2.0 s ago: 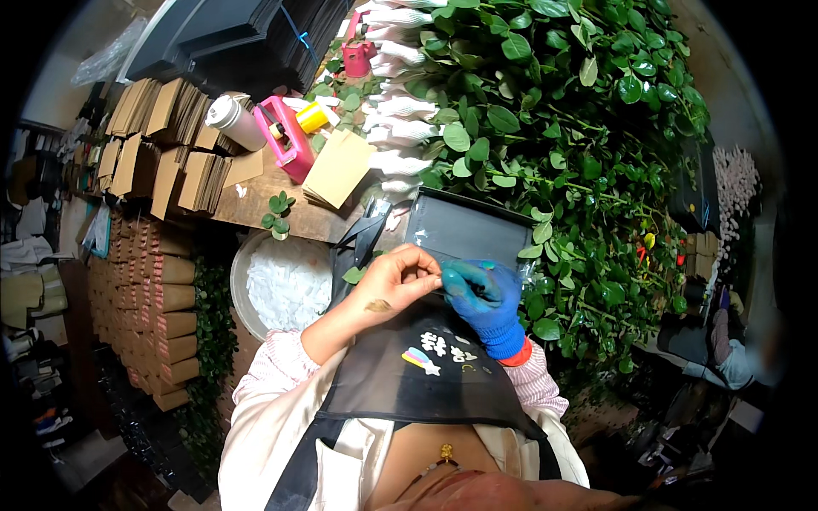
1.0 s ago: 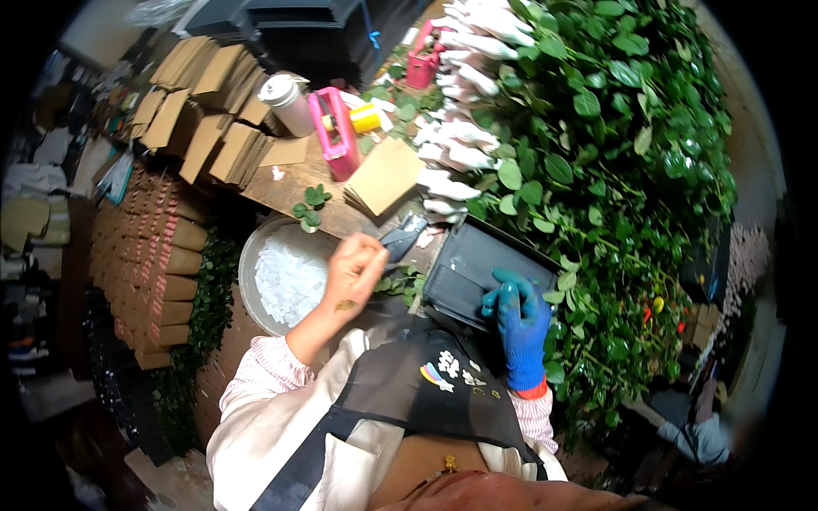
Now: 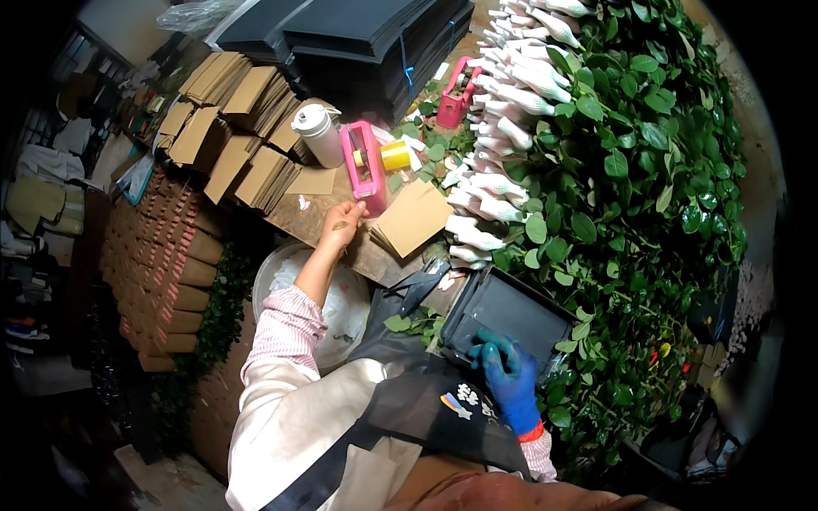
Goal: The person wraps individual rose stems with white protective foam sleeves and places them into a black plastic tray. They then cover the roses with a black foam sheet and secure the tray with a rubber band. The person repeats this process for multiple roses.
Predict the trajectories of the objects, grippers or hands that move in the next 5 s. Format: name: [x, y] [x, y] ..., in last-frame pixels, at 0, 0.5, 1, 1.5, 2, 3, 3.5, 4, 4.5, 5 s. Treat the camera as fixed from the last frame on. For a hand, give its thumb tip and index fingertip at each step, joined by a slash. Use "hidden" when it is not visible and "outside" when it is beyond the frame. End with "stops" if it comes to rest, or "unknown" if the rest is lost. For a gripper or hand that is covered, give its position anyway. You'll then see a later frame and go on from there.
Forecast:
rose bouquet in black wrapping: [511, 319] [520, 323] [517, 316] [517, 314] [518, 322] [518, 322] [494, 324] [476, 300] [514, 319] [552, 346]
left hand: [363, 200]/[364, 211] [492, 313]/[474, 314] [431, 327]/[416, 309] [358, 177]/[361, 188] [350, 226]/[357, 235] [397, 204]/[398, 199] [560, 322]/[564, 317] [579, 286]/[585, 280] [411, 226]/[419, 225] [487, 273]/[503, 286]
right hand: [486, 351]/[481, 336] [508, 354]/[506, 339] [494, 337]/[492, 316] [457, 341]/[450, 323] [389, 281]/[388, 282] [412, 320]/[397, 313] [516, 395]/[502, 385] [497, 365]/[496, 361] [429, 342]/[444, 311] [484, 440]/[485, 423]

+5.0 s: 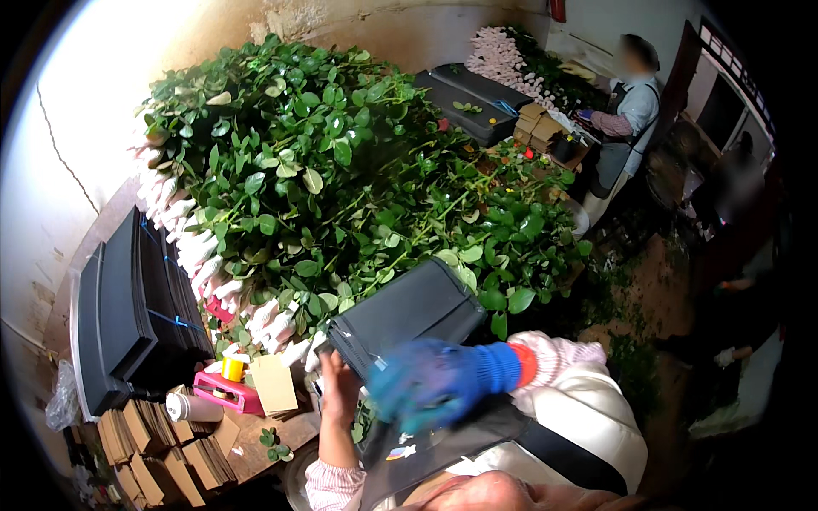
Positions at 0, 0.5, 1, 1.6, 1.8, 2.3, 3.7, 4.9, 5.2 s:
rose bouquet in black wrapping: [409, 319] [474, 335] [505, 342] [537, 354] [544, 381] [560, 428] hidden hidden hidden
black corrugated sheet: hidden hidden hidden hidden hidden hidden hidden [120, 355] [194, 379]
left hand: [324, 355]/[350, 342] [421, 356]/[421, 335] [381, 295]/[360, 281] [352, 297]/[343, 297] [336, 297]/[331, 298] [320, 276]/[313, 274] [212, 349]/[197, 332] [232, 346]/[220, 359] [301, 352]/[257, 361]
right hand: [415, 423]/[411, 413] [513, 339]/[492, 343] [557, 369]/[545, 362] [563, 377]/[555, 375] [562, 402]/[553, 406] [547, 434]/[552, 431] [376, 400]/[353, 390] [308, 365]/[287, 304] [330, 274]/[325, 211]

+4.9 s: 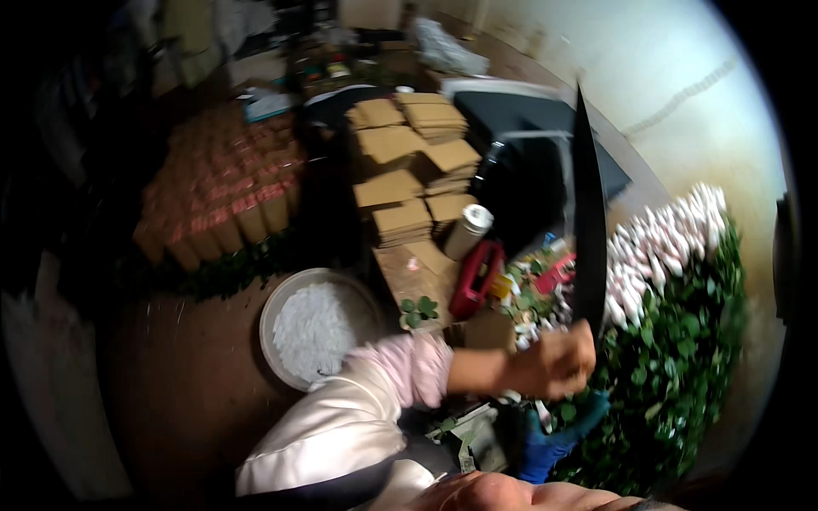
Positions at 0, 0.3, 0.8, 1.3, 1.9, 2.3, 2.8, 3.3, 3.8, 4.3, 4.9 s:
black corrugated sheet: [588, 217] [552, 293] [667, 387] [540, 466] [523, 453] [524, 444] [533, 426] [535, 429] [568, 440] [595, 481] [591, 484]
brown cardboard piece: [489, 331] [489, 331] [489, 331] [489, 331] [489, 331] [489, 331] [498, 333] [504, 367] [501, 430] [549, 455] [574, 470]
left hand: [586, 363]/[585, 357] [576, 435]/[600, 420] [559, 378]/[529, 401] [477, 425]/[450, 438] [460, 451]/[495, 432] [460, 451]/[496, 431] [469, 436]/[488, 437] [467, 439]/[487, 439] [453, 423]/[476, 414] [453, 436]/[468, 430] [452, 434]/[474, 425]
right hand: [540, 415]/[591, 401] [610, 447]/[651, 446] outside [541, 451]/[547, 445] [525, 459]/[546, 439] [508, 454]/[536, 427] [482, 353]/[490, 334] [477, 390]/[484, 363] [477, 435]/[469, 443] [525, 474]/[524, 468] outside/[569, 496]

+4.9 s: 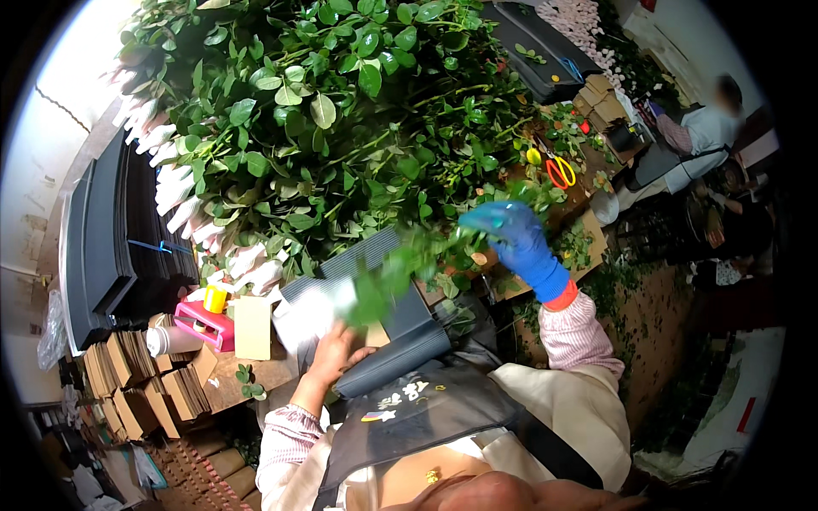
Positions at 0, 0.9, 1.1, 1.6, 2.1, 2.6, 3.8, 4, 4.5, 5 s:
rose with white foam sleeve: [403, 266] [426, 319] [426, 319] [426, 319] hidden hidden hidden hidden hidden hidden
rose with white foam sleeve: hidden [345, 170] [356, 165] [388, 267] hidden hidden hidden hidden hidden hidden
rose with white foam sleeve: hidden hidden hidden hidden hidden hidden [329, 222] [408, 294] hidden hidden
left hand: [367, 351]/[358, 326] [371, 350]/[369, 336] [372, 351]/[370, 337] [370, 352]/[362, 328] [368, 347]/[366, 329] [370, 336]/[364, 323] [361, 323]/[354, 314] stops
right hand: [488, 233]/[461, 222] [366, 168]/[355, 156] [414, 168]/[396, 153] [487, 217]/[461, 209] [410, 191]/[399, 176] [470, 152]/[459, 134] [456, 185]/[423, 176] [462, 254]/[443, 246] [386, 149]/[375, 130] [465, 233]/[442, 220]

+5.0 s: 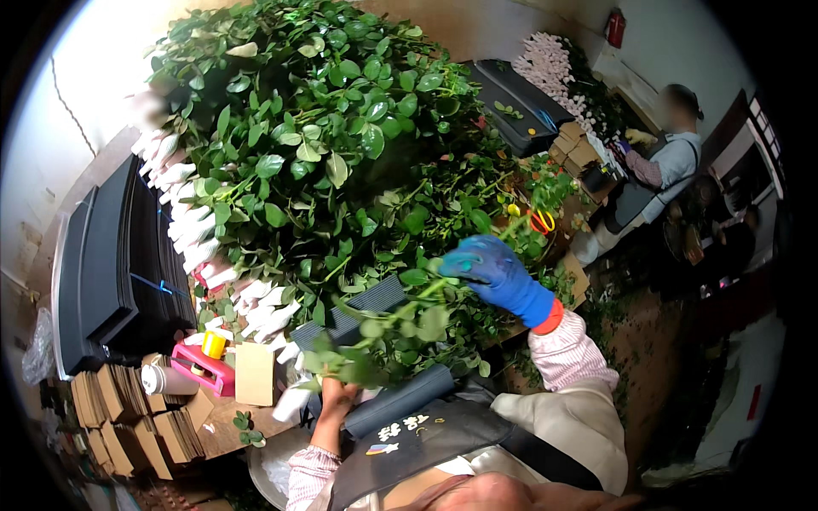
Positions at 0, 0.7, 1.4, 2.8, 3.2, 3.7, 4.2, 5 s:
left hand: [359, 373]/[346, 360] [363, 366]/[352, 357] [348, 358]/[343, 359] [355, 390]/[348, 393] [350, 405]/[341, 403] [343, 412]/[341, 416] [374, 396]/[337, 370] [375, 387]/[351, 367]
right hand: [458, 280]/[438, 268] [382, 345]/[389, 334] [386, 346]/[391, 329] [389, 372]/[389, 344] [384, 382]/[384, 366] [393, 380]/[394, 377] [394, 383]/[394, 378] [380, 368]/[379, 359]

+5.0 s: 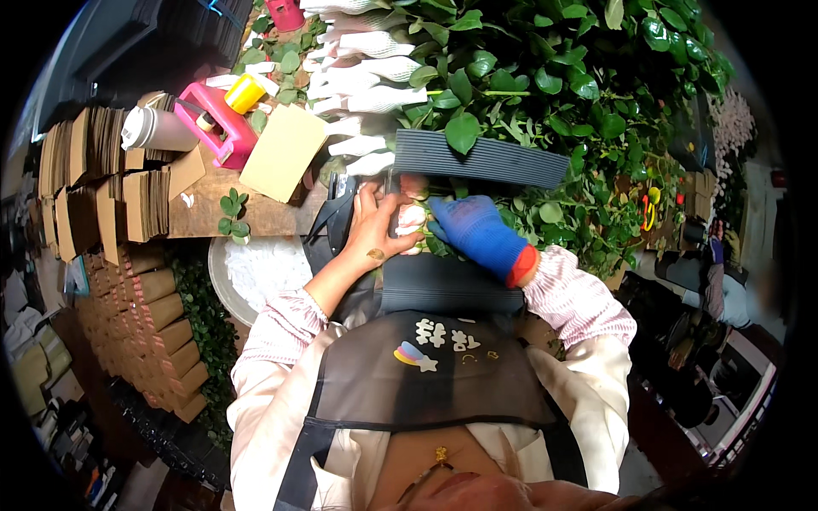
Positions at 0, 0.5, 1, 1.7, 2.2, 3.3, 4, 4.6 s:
black corrugated sheet: hidden hidden hidden hidden hidden [453, 108] [491, 115] [462, 141]
left hand: [417, 240]/[405, 200] [418, 226]/[409, 207] [417, 220]/[399, 189] [419, 206]/[405, 191] [372, 179]/[360, 168] [379, 219]/[348, 195] [412, 220]/[408, 211] [442, 239]/[446, 200]
right hand: [437, 223]/[441, 211] [437, 219]/[443, 210] [433, 211]/[435, 200] [445, 206]/[436, 189] [457, 227]/[450, 188] [512, 213]/[507, 199] [453, 249]/[446, 235] [436, 179]/[442, 150]

